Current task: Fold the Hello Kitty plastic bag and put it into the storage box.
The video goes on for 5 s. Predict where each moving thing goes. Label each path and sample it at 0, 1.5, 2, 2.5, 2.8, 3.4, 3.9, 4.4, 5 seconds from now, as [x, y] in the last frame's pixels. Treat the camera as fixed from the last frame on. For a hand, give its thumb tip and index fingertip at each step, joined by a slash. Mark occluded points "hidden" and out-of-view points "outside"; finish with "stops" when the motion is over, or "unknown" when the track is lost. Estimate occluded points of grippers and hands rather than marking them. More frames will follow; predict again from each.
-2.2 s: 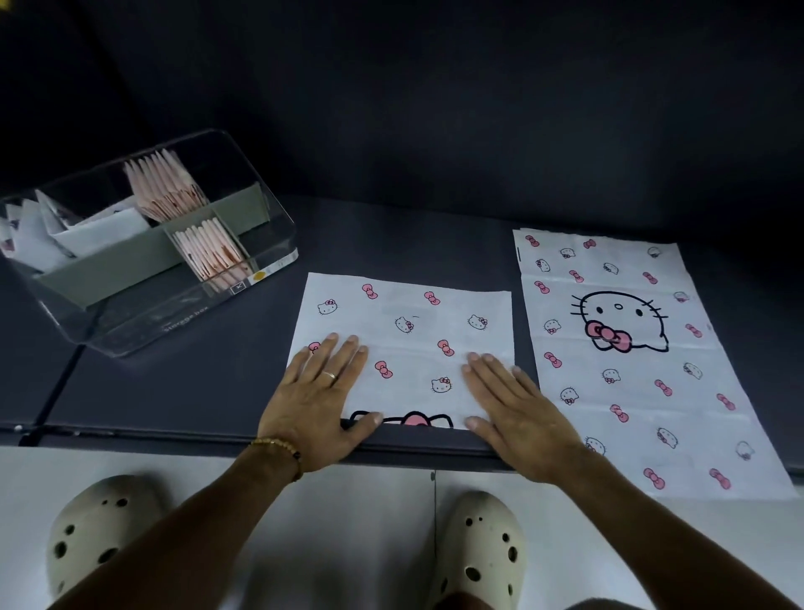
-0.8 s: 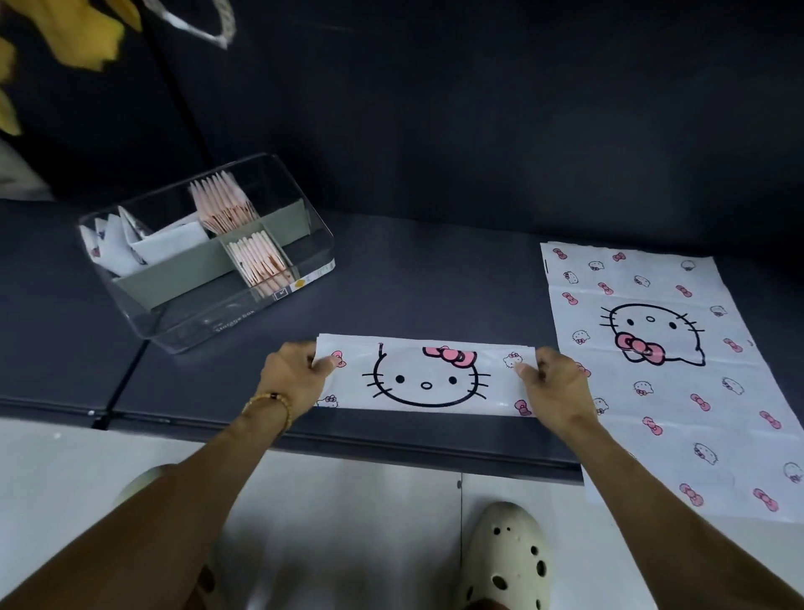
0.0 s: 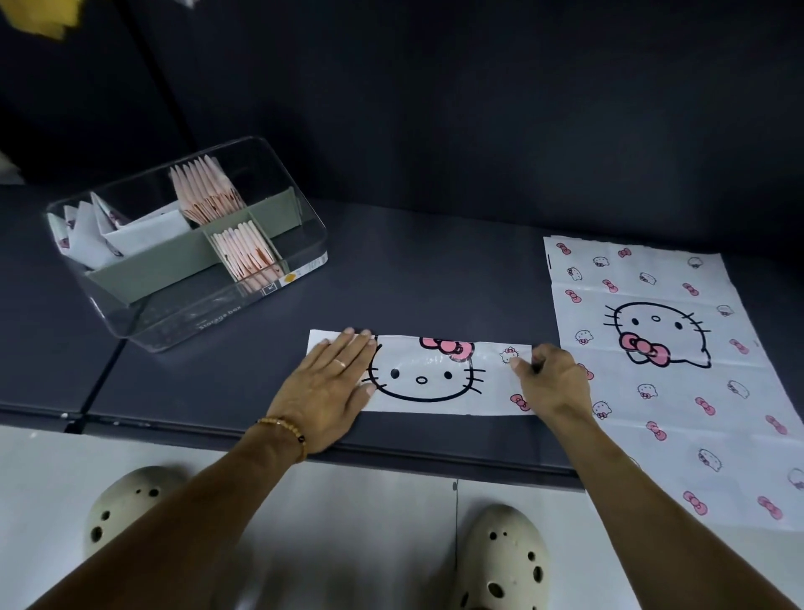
white Hello Kitty plastic bag: [421, 374] [416, 374] [417, 342] [418, 353] [407, 358] [409, 373] [404, 371] [415, 379] [404, 397]
left hand: [372, 379]/[372, 333] [371, 465]/[364, 385] [373, 408]/[374, 395] [381, 364]/[363, 390] [383, 365]/[371, 387] [397, 383]/[393, 339] [394, 397]/[371, 369] [404, 372]/[409, 327] [425, 480]/[396, 416]
right hand: [515, 356]/[529, 371] [459, 400]/[467, 367] [404, 418]/[402, 403] [447, 360]/[457, 389] [443, 359]/[447, 380] [449, 358]/[453, 359] [422, 411]/[450, 365] [422, 411]/[445, 360] [444, 451]/[458, 427]

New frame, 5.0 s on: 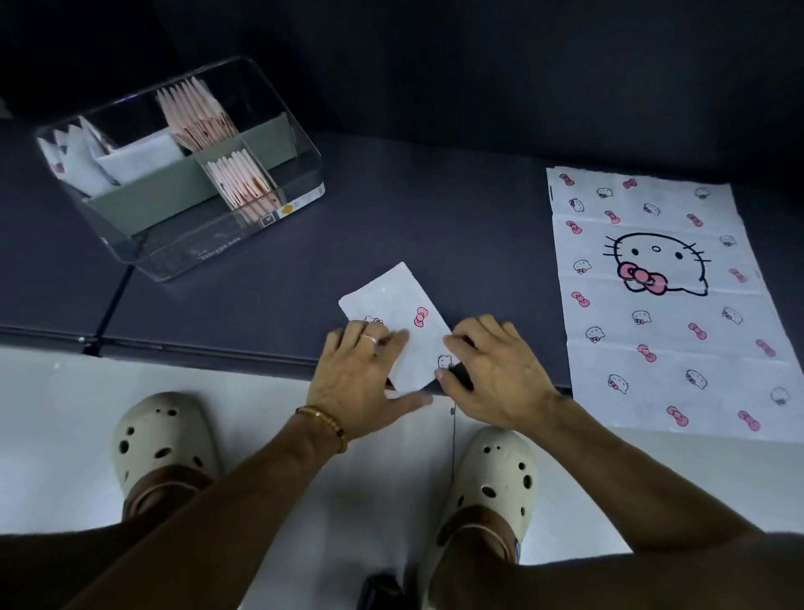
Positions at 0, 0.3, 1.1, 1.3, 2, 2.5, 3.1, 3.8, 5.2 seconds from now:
white Hello Kitty plastic bag: [402, 322] [395, 321] [409, 314] [408, 315] [410, 315] [401, 314] [394, 300] [215, 153] [151, 147]
left hand: [422, 395]/[395, 341] [381, 358]/[384, 340] [395, 312]/[399, 275] [394, 314]/[397, 274] [395, 315]/[400, 291] [394, 288]/[385, 259] [382, 279]/[376, 287] [122, 150]/[96, 115] [72, 169]/[79, 156]
right hand: [440, 368]/[454, 350] [424, 389]/[420, 339] [424, 309]/[441, 287] [427, 316]/[424, 287] [433, 314]/[429, 287] [433, 315]/[429, 288] [427, 290]/[424, 271] [242, 135]/[229, 133] [197, 105]/[174, 106]

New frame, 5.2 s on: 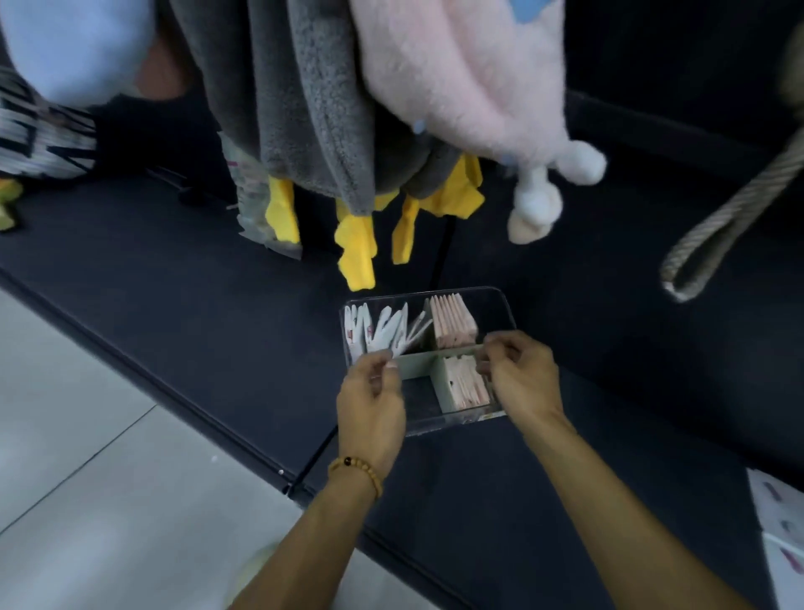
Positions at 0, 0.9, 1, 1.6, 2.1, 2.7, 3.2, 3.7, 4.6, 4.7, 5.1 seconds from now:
white Hello Kitty plastic bag: [779, 528] outside outside outside outside outside [670, 597] [681, 595] [694, 603] [696, 604] [685, 604]
left hand: [389, 362]/[395, 352] outside outside outside [617, 584]/[627, 588] [594, 532]/[563, 525] [549, 512]/[534, 518] [531, 529]/[526, 489] outside/[591, 542] outside/[592, 542] outside/[600, 557]
right hand: [492, 342]/[478, 340] outside outside outside outside outside outside outside [598, 604]/[595, 548] outside/[605, 557] outside

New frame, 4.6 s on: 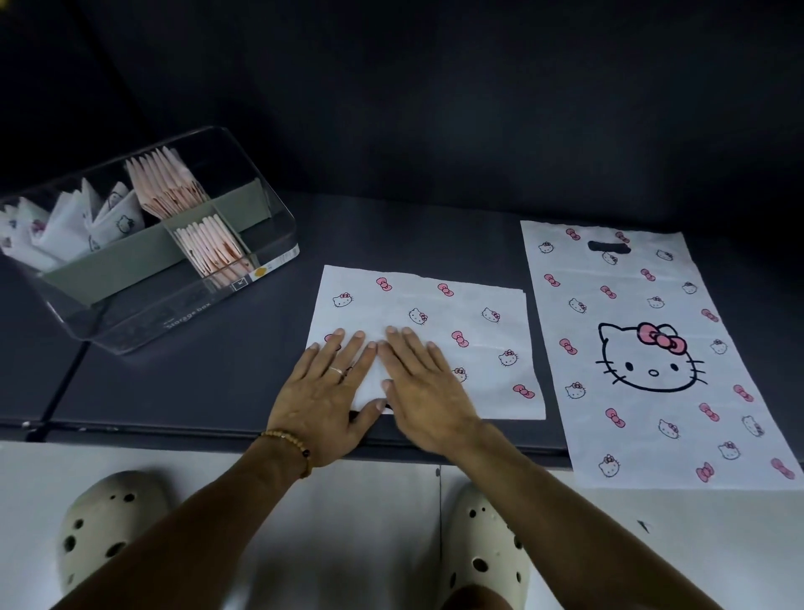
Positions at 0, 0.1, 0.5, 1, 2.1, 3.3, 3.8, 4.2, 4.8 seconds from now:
white Hello Kitty plastic bag: [425, 343] [425, 344] [418, 347] [421, 338] [415, 367] [412, 368] [411, 365] [395, 369] [398, 334]
left hand: [381, 396]/[370, 339] [382, 397]/[371, 338] [381, 395]/[384, 347] [380, 406]/[386, 351] [319, 341]/[288, 353] [357, 388]/[357, 335] [356, 389]/[352, 340] [335, 458]/[347, 411] [365, 372]/[366, 383]
right hand: [387, 383]/[383, 342] [391, 389]/[394, 344] [499, 411]/[489, 366] [490, 399]/[491, 396] [515, 351]/[525, 367] [423, 380]/[426, 332] [476, 372]/[482, 340] [433, 409]/[428, 376] [435, 359]/[434, 384]

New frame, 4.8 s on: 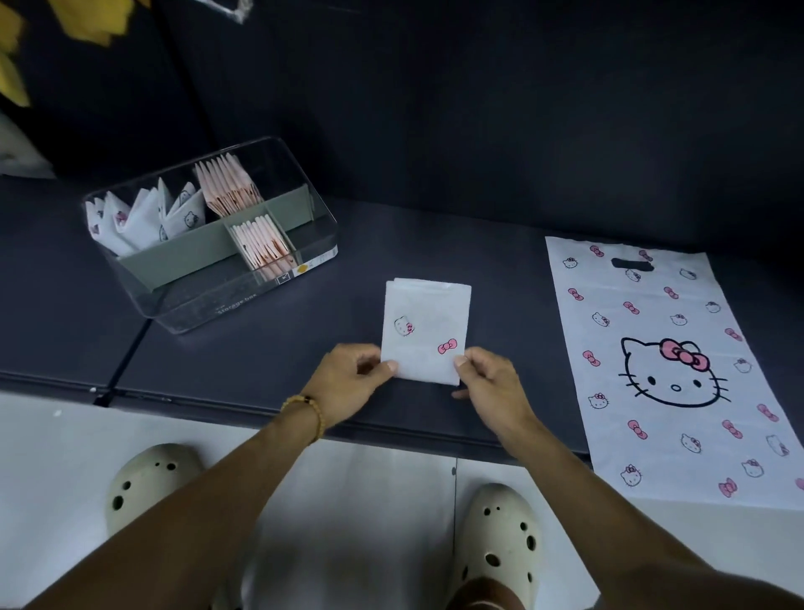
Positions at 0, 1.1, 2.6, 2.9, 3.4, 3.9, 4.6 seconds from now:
white Hello Kitty plastic bag: [426, 331] [429, 367] [422, 395] [424, 379] [426, 370] [401, 360] [410, 372]
left hand: [394, 363]/[394, 374] [404, 371]/[404, 333] [416, 457]/[411, 395] [399, 386]/[385, 404] [416, 375]/[418, 341] [431, 360]/[435, 322] [374, 373]/[378, 332]
right hand: [459, 357]/[458, 380] [460, 394]/[478, 356] [454, 468]/[441, 408] [458, 393]/[462, 402] [444, 353]/[453, 372] [447, 369]/[442, 338] [451, 374]/[448, 339]

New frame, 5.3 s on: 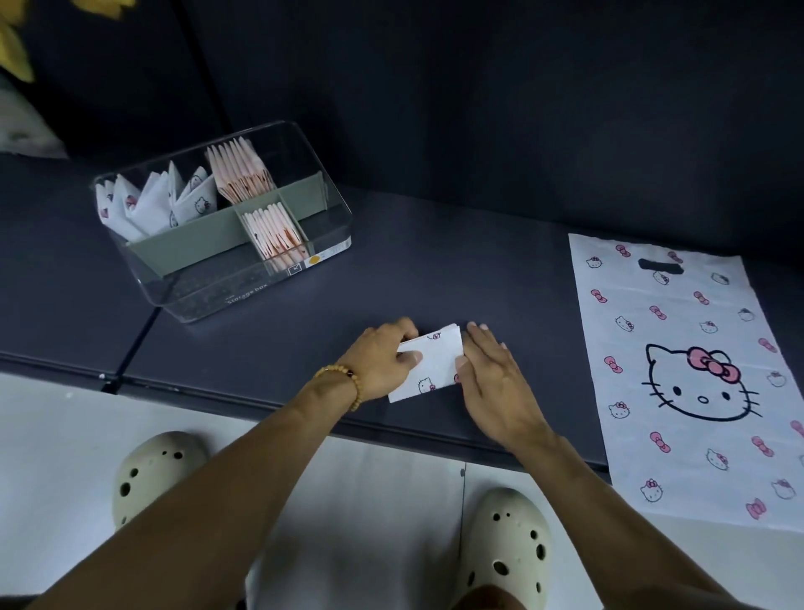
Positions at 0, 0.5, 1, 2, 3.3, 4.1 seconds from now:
white Hello Kitty plastic bag: [427, 362] [276, 242] [192, 150] [170, 174] hidden hidden
white Hello Kitty plastic bag: [692, 371] [692, 371] [692, 371] [692, 371] [667, 364] [511, 334]
left hand: [417, 350]/[416, 343] [264, 240]/[253, 229] [154, 202]/[150, 194] [119, 182]/[129, 179] [616, 446]/[610, 434] [428, 327]/[431, 338]
right hand: [463, 358]/[461, 330] [326, 221]/[317, 242] [246, 155]/[238, 152] [227, 149]/[224, 157] [672, 456]/[696, 437] [629, 356]/[625, 352]

